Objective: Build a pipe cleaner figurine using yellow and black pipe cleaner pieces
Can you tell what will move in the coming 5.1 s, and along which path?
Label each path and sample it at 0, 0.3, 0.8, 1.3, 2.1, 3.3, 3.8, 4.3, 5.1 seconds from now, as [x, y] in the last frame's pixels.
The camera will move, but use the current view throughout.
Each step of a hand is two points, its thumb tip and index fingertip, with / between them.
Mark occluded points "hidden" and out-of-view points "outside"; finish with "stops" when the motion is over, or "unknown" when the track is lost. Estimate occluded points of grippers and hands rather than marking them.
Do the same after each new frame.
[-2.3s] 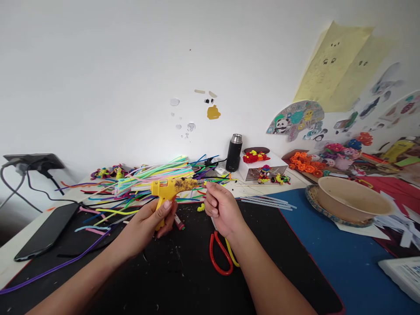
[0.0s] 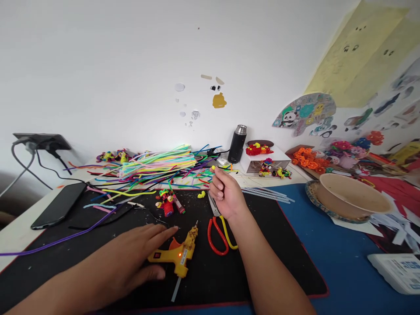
small yellow pipe cleaner ball: [213, 168] [213, 168] [213, 169] [205, 174] [194, 186] [190, 189] stops
coiled yellow pipe cleaner piece: [201, 194] [201, 194] [204, 194] [198, 189] [185, 189] stops
left hand: [166, 262]/[179, 228] [190, 198]/[190, 196] [203, 196]/[200, 197] [197, 195]/[194, 193] [187, 191]/[187, 191] stops
right hand: [213, 168]/[212, 173] [213, 167]/[213, 172] [214, 166]/[212, 172] [205, 170]/[207, 176] [193, 180]/[194, 185] [192, 187]/[191, 189] stops

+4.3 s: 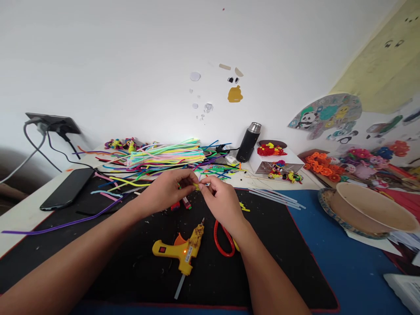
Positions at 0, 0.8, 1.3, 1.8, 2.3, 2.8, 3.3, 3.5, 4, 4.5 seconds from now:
left hand: [197, 187]/[197, 187] [195, 185]/[197, 187] [196, 185]/[197, 187] [195, 183]/[195, 183] [198, 181]/[197, 175] [203, 184]/[198, 183] [203, 183]/[197, 182] [203, 185]/[197, 184] [200, 185]/[198, 177] [200, 179]/[195, 180]

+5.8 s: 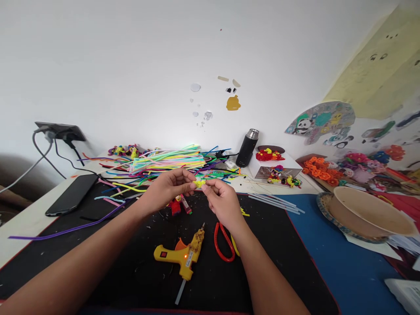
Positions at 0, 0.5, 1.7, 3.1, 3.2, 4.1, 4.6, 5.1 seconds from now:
yellow hot glue gun: [184, 255] [184, 255] [184, 255] [184, 255] [183, 258] [205, 210] [216, 199] [212, 199]
small yellow pipe cleaner ball: [202, 184] [202, 184] [202, 183] [168, 156] [169, 156] [180, 182] [194, 200] [183, 195]
coiled yellow pipe cleaner piece: [198, 184] [197, 185] [197, 182] [162, 155] [163, 156] [174, 179] [188, 197] [177, 194]
left hand: [200, 186]/[195, 183] [201, 186]/[194, 184] [199, 186]/[195, 180] [173, 161]/[169, 159] [171, 160]/[168, 158] [181, 190]/[179, 183] [193, 203]/[194, 200] [181, 199]/[184, 197]
right hand: [201, 184]/[202, 188] [201, 185]/[201, 188] [202, 183]/[202, 188] [173, 217]/[175, 219] [164, 236]/[168, 232] [187, 229]/[194, 218] [205, 221]/[203, 205] [193, 231]/[185, 203]

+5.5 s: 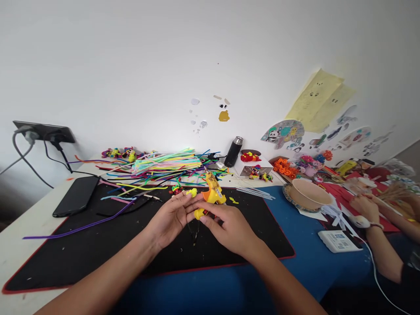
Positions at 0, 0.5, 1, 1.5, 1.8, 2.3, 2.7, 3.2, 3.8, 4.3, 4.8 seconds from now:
yellow hot glue gun: [213, 194] [215, 190] [212, 187] [210, 186] [210, 185] [203, 181] [197, 174] [199, 165] [195, 161] [186, 172] [190, 170]
small yellow pipe cleaner ball: [194, 192] [196, 194] [191, 194] [191, 195] [192, 194] [186, 191] [178, 185] [177, 177] [173, 179] [178, 190] [183, 195]
coiled yellow pipe cleaner piece: [189, 192] [191, 194] [187, 196] [187, 197] [189, 196] [182, 192] [175, 186] [174, 179] [169, 181] [172, 192] [176, 198]
left hand: [194, 195]/[192, 195] [197, 196]/[195, 196] [192, 196]/[191, 197] [193, 196]/[191, 198] [194, 196]/[192, 198] [186, 194]/[187, 192] [177, 189]/[180, 184] [175, 182]/[179, 178] [172, 181]/[173, 179] [178, 191]/[176, 192] [184, 197]/[180, 197]
right hand: [202, 217]/[193, 206] [205, 205]/[197, 202] [202, 202]/[199, 199] [206, 199]/[199, 197] [206, 197]/[200, 196] [201, 192]/[193, 192] [191, 186]/[186, 185] [192, 179]/[189, 178] [193, 174]/[185, 167] [186, 183]/[179, 178] [189, 184]/[190, 181]

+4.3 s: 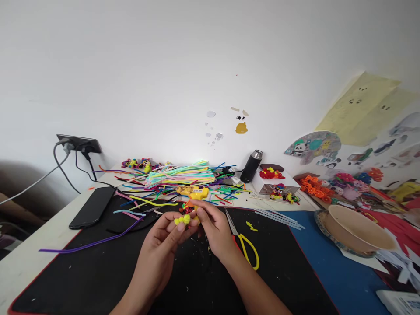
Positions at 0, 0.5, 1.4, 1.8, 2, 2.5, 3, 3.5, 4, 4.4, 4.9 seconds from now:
yellow hot glue gun: [197, 194] [201, 193] [205, 200] [226, 195] [233, 199] [229, 205] stops
small yellow pipe cleaner ball: [186, 219] [192, 226] [194, 222] [195, 191] [200, 184] stops
coiled yellow pipe cleaner piece: [179, 220] [184, 229] [186, 222] [189, 192] [195, 184] stops
left hand: [186, 222]/[184, 219] [192, 230]/[188, 227] [192, 223]/[192, 222] [195, 192]/[192, 193] [202, 187]/[197, 188] [203, 188]/[198, 189] [204, 189]/[199, 190] [203, 189]/[198, 189] [201, 188]/[198, 187] stops
right hand: [197, 209]/[189, 201] [199, 211]/[201, 205] [211, 205]/[203, 208] [223, 195]/[212, 198] [230, 197]/[218, 201] [222, 202]/[211, 219] [222, 202]/[214, 221] [220, 203]/[215, 222] stops

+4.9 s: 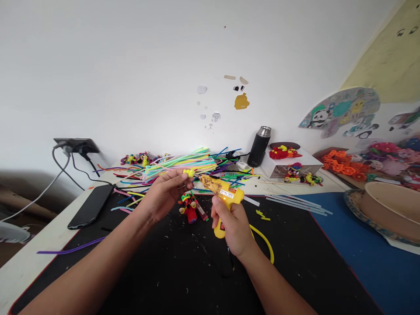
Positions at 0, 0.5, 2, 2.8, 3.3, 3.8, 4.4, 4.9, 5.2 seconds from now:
yellow hot glue gun: [225, 195] [226, 194] [220, 196] [217, 200] stops
right hand: [212, 193]/[212, 219] [213, 192]/[212, 218] [206, 196]/[208, 219] [204, 200]/[203, 215] [202, 203]/[201, 217] stops

